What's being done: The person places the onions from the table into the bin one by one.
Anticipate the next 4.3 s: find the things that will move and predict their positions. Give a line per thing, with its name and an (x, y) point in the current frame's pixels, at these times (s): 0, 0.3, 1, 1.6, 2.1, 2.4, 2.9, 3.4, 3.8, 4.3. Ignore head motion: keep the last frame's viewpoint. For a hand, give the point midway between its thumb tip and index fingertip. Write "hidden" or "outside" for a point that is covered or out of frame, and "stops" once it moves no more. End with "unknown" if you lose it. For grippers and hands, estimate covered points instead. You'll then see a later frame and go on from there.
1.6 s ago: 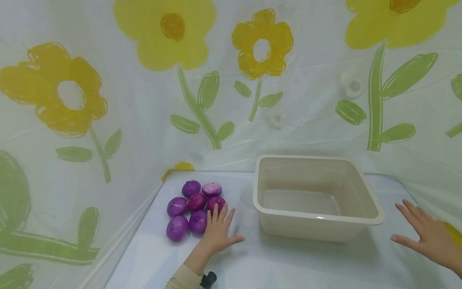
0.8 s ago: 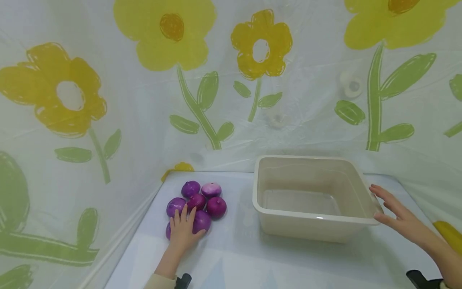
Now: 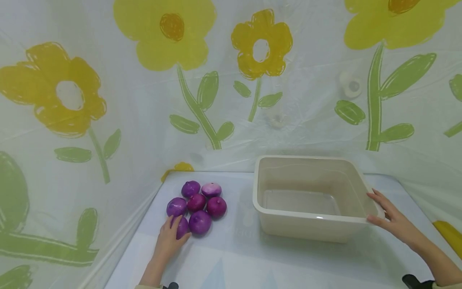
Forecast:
purple onion with a pale side: (179, 228) (179, 227) (177, 226) (167, 217) (162, 204) (163, 194) (166, 178) (177, 165) (190, 156) (212, 148)
left hand: (183, 225) (180, 226) (178, 225) (166, 215) (161, 200) (161, 190) (165, 174) (176, 161) (189, 151) (212, 142)

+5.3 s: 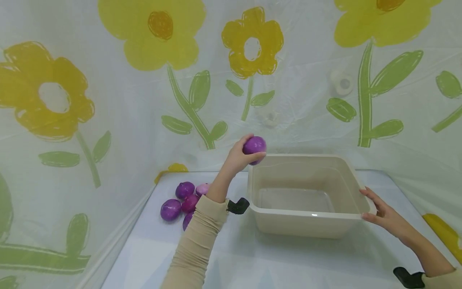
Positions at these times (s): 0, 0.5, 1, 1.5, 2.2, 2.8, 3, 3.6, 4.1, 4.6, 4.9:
purple onion with a pale side: (254, 149) (299, 206) stops
purple onion with a pale side: (188, 222) (188, 222) (188, 222) (188, 222) (196, 223) (196, 222) (193, 218) (188, 194) (193, 179) (203, 167) (211, 161)
left hand: (257, 144) (272, 153) (244, 157) (197, 192) (196, 221) (196, 221) (193, 216) (187, 191) (192, 175) (202, 163) (210, 157)

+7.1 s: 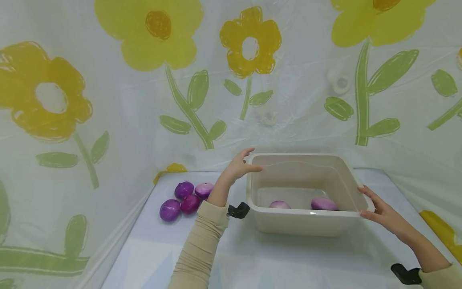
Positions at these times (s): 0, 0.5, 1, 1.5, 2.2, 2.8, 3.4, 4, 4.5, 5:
dark red onion: (210, 208) (210, 208) (210, 208) (211, 207) (212, 205) (208, 189) (210, 167) (223, 154) (239, 147) (261, 150)
left hand: (256, 158) (211, 171) (207, 199) (214, 208) (213, 205) (210, 188) (211, 166) (225, 152) (245, 145) (268, 149)

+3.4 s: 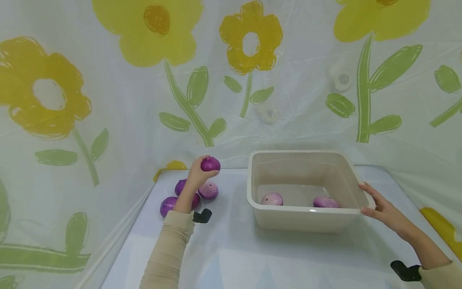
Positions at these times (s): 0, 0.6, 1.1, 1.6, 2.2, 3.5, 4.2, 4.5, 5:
dark red onion: (210, 165) (223, 152) (240, 145) (262, 148) (318, 198) stops
left hand: (212, 163) (225, 150) (245, 143) (268, 146) (272, 151) (199, 184) (191, 197) stops

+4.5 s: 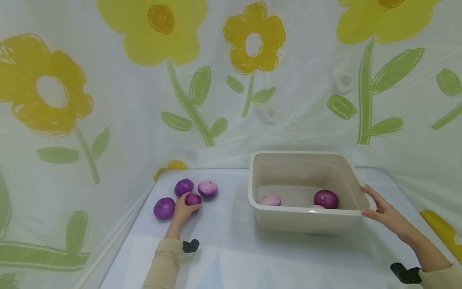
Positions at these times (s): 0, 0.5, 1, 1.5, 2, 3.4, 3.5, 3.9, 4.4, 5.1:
dark red onion: (193, 201) (193, 201) (191, 195) (188, 181) (191, 169) (244, 147) (248, 147) (266, 151) (302, 190) (302, 190)
left hand: (192, 199) (192, 200) (190, 193) (188, 179) (190, 166) (245, 142) (250, 143) (268, 148) (267, 152) (223, 154)

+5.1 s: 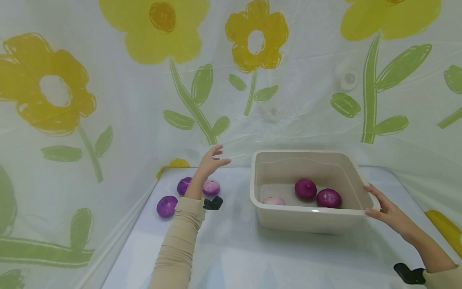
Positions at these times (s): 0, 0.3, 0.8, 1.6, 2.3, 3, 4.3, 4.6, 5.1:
pale pink-purple onion: (212, 188) (212, 188) (212, 188) (211, 187) (211, 181) (213, 166) (251, 142) (266, 144) (280, 152)
left hand: (225, 153) (216, 160) (211, 174) (210, 187) (210, 181) (212, 164) (249, 138) (264, 141) (280, 149)

